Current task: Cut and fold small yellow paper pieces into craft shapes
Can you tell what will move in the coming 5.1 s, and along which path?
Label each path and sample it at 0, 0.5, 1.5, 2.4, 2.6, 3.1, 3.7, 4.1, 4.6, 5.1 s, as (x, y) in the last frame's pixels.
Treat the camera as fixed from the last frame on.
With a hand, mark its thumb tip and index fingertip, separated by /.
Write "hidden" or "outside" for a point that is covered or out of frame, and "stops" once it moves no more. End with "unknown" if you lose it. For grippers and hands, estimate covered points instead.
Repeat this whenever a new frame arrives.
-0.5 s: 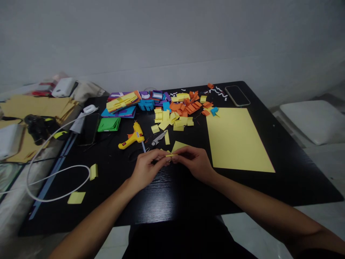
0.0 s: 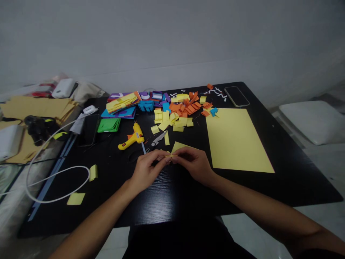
left hand: (169, 159)/(171, 157) (170, 160)/(171, 158) (169, 158)/(170, 157) (169, 159)/(171, 160) (168, 158)/(172, 158) (170, 157)/(168, 150) (170, 158)/(170, 157) stops

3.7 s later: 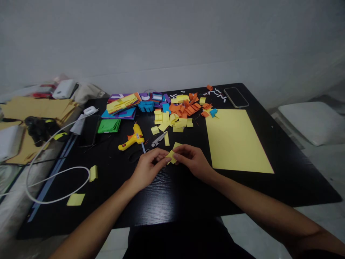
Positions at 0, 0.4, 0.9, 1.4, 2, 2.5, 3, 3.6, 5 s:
yellow hot glue gun: (134, 138) (134, 138) (134, 138) (134, 138) (134, 138) (134, 138) (134, 138) (135, 136) (153, 150)
small folded yellow paper piece: (172, 156) (171, 155) (171, 156) (171, 156) (170, 155) (169, 155) (170, 155) (177, 147) (176, 145)
left hand: (170, 158)/(170, 158) (170, 158)/(168, 159) (170, 160)/(168, 161) (171, 159)/(169, 159) (169, 158)/(169, 163) (171, 160)/(169, 166) (172, 159)/(171, 165) (133, 143)/(132, 134) (158, 154)/(152, 159)
right hand: (172, 157)/(172, 154) (171, 160)/(172, 154) (171, 160)/(174, 153) (171, 160)/(172, 158) (169, 159)/(172, 161) (172, 155)/(171, 155) (173, 156)/(175, 150) (178, 147)/(178, 149) (176, 149)/(179, 144)

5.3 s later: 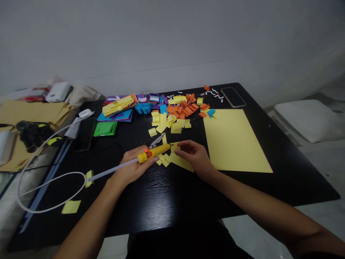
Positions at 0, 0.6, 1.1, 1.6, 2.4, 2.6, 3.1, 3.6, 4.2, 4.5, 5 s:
yellow hot glue gun: (151, 153) (153, 155) (150, 153) (136, 139) (135, 143) stops
small folded yellow paper piece: (174, 147) (176, 144) (176, 144) (176, 147) (170, 156) (169, 156) (168, 157) (167, 157) (166, 156) (160, 151) (165, 156)
left hand: (157, 157)/(150, 161) (157, 159)/(151, 163) (156, 157)/(151, 160) (132, 147)/(132, 138) (165, 158)/(164, 161) (166, 158)/(163, 163) (169, 160)/(161, 167) (169, 162)/(162, 170) (168, 160)/(166, 165) (163, 155)/(160, 161) (167, 160)/(164, 165)
right hand: (174, 152)/(177, 146) (176, 150)/(179, 144) (176, 148)/(180, 143) (176, 148)/(179, 147) (169, 164)/(173, 152) (170, 162)/(176, 151) (169, 162)/(175, 152) (169, 162)/(173, 153) (168, 161)/(170, 164) (171, 155)/(171, 159) (169, 160)/(170, 161)

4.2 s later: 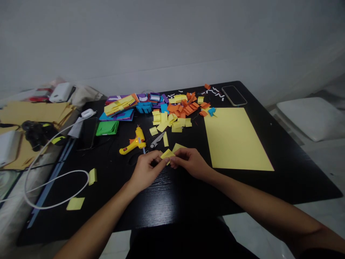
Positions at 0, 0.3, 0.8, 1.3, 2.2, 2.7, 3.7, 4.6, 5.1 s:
small folded yellow paper piece: (167, 154) (160, 150) (166, 154) (165, 157) (168, 160) (164, 153) (168, 157) (168, 161) (167, 161)
left hand: (169, 159)/(167, 163) (163, 154)/(161, 159) (168, 159)/(165, 164) (166, 159)/(166, 163) (168, 161)/(168, 165) (165, 157)/(162, 162) (169, 159)/(164, 165) (172, 163)/(165, 170) (173, 164)/(170, 171)
right hand: (169, 159)/(171, 162) (172, 153)/(172, 157) (170, 158)/(171, 159) (171, 158)/(172, 160) (172, 160)/(172, 161) (172, 156)/(172, 158) (170, 160)/(172, 152) (170, 160)/(174, 154) (170, 161)/(177, 156)

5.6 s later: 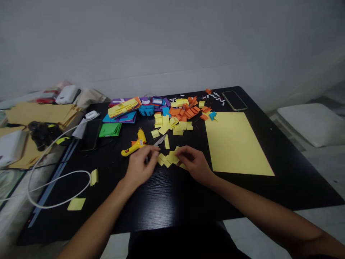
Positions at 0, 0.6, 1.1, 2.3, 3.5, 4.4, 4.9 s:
yellow hot glue gun: (138, 143) (149, 141) (153, 152) (156, 152) (148, 146) (138, 144) (138, 144)
small folded yellow paper piece: (174, 156) (176, 153) (178, 149) (177, 150) (179, 146) (173, 161) (170, 157)
left hand: (157, 152)/(160, 150) (146, 149)/(147, 139) (154, 157)/(155, 155) (158, 157)/(154, 160) (149, 150)/(148, 145) (170, 162)/(169, 166) (170, 160)/(166, 165)
right hand: (177, 154)/(177, 156) (173, 158)/(181, 153) (177, 149)/(181, 148) (177, 150)/(180, 148) (180, 146)/(182, 145) (170, 165)/(175, 158) (171, 163)/(177, 154)

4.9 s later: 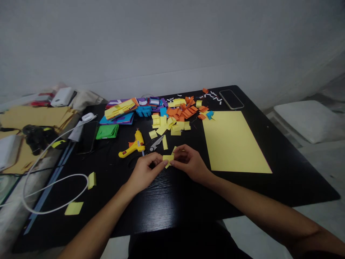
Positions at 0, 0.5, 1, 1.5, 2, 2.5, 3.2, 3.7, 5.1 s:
right hand: (169, 164)/(175, 154) (168, 163)/(172, 163) (169, 163)/(170, 166) stops

